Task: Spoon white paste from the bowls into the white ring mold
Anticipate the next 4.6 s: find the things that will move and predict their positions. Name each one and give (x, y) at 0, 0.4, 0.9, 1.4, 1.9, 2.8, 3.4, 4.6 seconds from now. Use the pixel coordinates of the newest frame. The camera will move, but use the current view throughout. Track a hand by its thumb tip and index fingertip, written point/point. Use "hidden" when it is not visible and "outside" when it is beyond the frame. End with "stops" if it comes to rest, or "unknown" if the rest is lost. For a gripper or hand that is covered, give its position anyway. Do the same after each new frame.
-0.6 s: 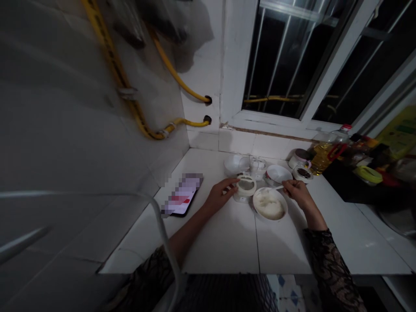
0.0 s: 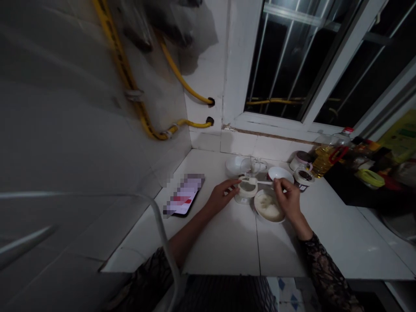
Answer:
small white plastic spoon: (261, 182) (273, 187) (272, 196) (276, 195) (277, 191) (269, 185) (274, 195) (274, 188)
right hand: (273, 180)/(275, 192) (284, 181)/(290, 193) (277, 193)/(288, 199) (282, 188)/(291, 197) (285, 183)/(291, 194) (281, 181)/(285, 192) (279, 187)/(286, 197) (281, 182)/(286, 193)

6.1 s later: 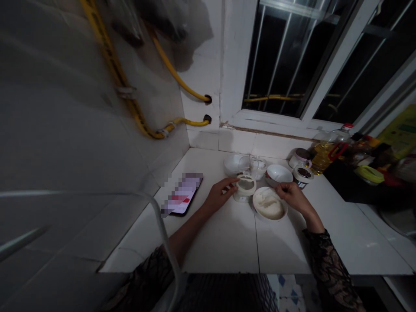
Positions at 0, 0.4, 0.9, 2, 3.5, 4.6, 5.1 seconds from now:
small white plastic spoon: (269, 192) (271, 192) (271, 191) (274, 189) (272, 193) (270, 181) (257, 184)
right hand: (274, 187)/(283, 196) (277, 184)/(287, 194) (277, 185)/(286, 195) (280, 181)/(286, 192) (275, 186)/(284, 197) (280, 175)/(283, 188) (268, 184)/(268, 191)

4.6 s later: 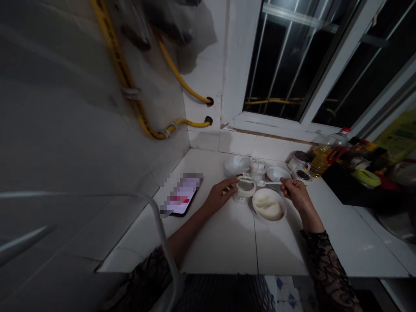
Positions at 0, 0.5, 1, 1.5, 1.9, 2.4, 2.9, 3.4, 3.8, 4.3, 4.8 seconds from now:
small white plastic spoon: (270, 183) (257, 186) (271, 194) (272, 194) (269, 196) (272, 193) (272, 190) (259, 181) (263, 183) (283, 201) (279, 196)
right hand: (280, 178)/(283, 190) (268, 186)/(268, 193) (275, 188)/(285, 197) (277, 186)/(282, 197) (272, 189)/(280, 200) (277, 186)/(281, 196) (280, 184)/(285, 194) (270, 181)/(271, 193) (276, 183)/(277, 192) (287, 192)/(300, 200) (282, 189)/(291, 199)

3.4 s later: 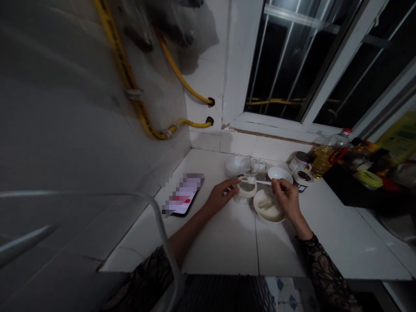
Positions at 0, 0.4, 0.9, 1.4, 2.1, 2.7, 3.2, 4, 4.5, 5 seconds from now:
small white plastic spoon: (260, 182) (265, 184) (284, 202) (280, 197) (273, 189) (257, 189) (280, 197) (277, 193) (270, 186) (257, 188)
right hand: (272, 181)/(272, 193) (277, 183)/(278, 193) (288, 193)/(301, 201) (284, 190)/(292, 199) (282, 183)/(287, 194) (266, 188)/(267, 195) (282, 192)/(294, 200) (282, 187)/(288, 197) (280, 182)/(284, 193) (266, 188)/(267, 194)

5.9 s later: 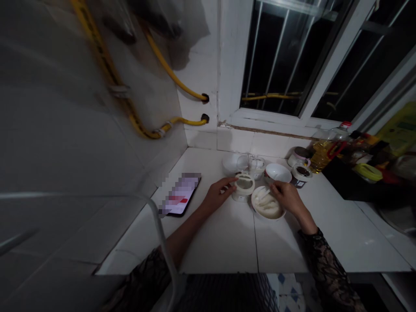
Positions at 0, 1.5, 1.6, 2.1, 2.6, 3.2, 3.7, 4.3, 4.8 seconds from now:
small white plastic spoon: (266, 195) (269, 180) (265, 177) (266, 180) (266, 193) (271, 191) (268, 193) (272, 189) (261, 176)
right hand: (269, 185)/(275, 195) (278, 171)/(280, 184) (277, 169)/(277, 183) (278, 174)/(279, 185) (272, 186)/(279, 196) (277, 182)/(283, 193) (273, 184)/(280, 194) (278, 179)/(283, 191) (272, 171)/(273, 184)

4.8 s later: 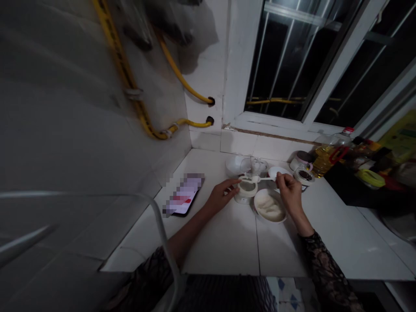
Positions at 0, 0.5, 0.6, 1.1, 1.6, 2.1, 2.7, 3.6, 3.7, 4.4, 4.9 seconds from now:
small white plastic spoon: (264, 179) (272, 185) (274, 188) (272, 194) (274, 191) (271, 185) (258, 185) (271, 196) (273, 195) (275, 193) (270, 182)
right hand: (276, 175)/(276, 188) (285, 178)/(287, 190) (285, 180)/(289, 192) (276, 184)/(281, 196) (279, 182)/(284, 194) (279, 178)/(282, 189) (268, 184)/(267, 190) (275, 188)/(282, 200) (277, 187)/(283, 198) (278, 185)/(283, 196) (279, 174)/(281, 187)

